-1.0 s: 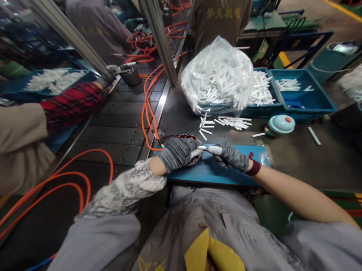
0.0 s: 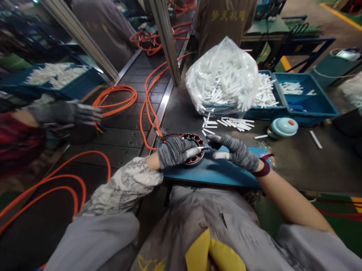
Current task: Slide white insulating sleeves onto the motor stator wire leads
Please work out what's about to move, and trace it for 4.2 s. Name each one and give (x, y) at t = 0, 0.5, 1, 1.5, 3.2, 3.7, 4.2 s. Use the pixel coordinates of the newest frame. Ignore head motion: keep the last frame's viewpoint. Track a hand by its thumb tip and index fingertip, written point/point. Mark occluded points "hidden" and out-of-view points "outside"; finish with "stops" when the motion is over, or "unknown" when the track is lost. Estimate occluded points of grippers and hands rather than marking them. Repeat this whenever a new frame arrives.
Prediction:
orange power cable: (144, 120) (144, 120) (144, 120) (144, 120) (128, 119) (131, 127) hidden
white insulating sleeve: hidden hidden (186, 153) (190, 150) (191, 142) (198, 149) (197, 144)
left hand: (198, 149)/(200, 149) (193, 153)/(193, 154) unknown
right hand: (211, 156)/(203, 142) (196, 152)/(193, 153) (194, 154)/(190, 154) (191, 154)/(190, 148) (189, 149)/(187, 139) (187, 171)/(180, 164) (176, 165)/(178, 153)

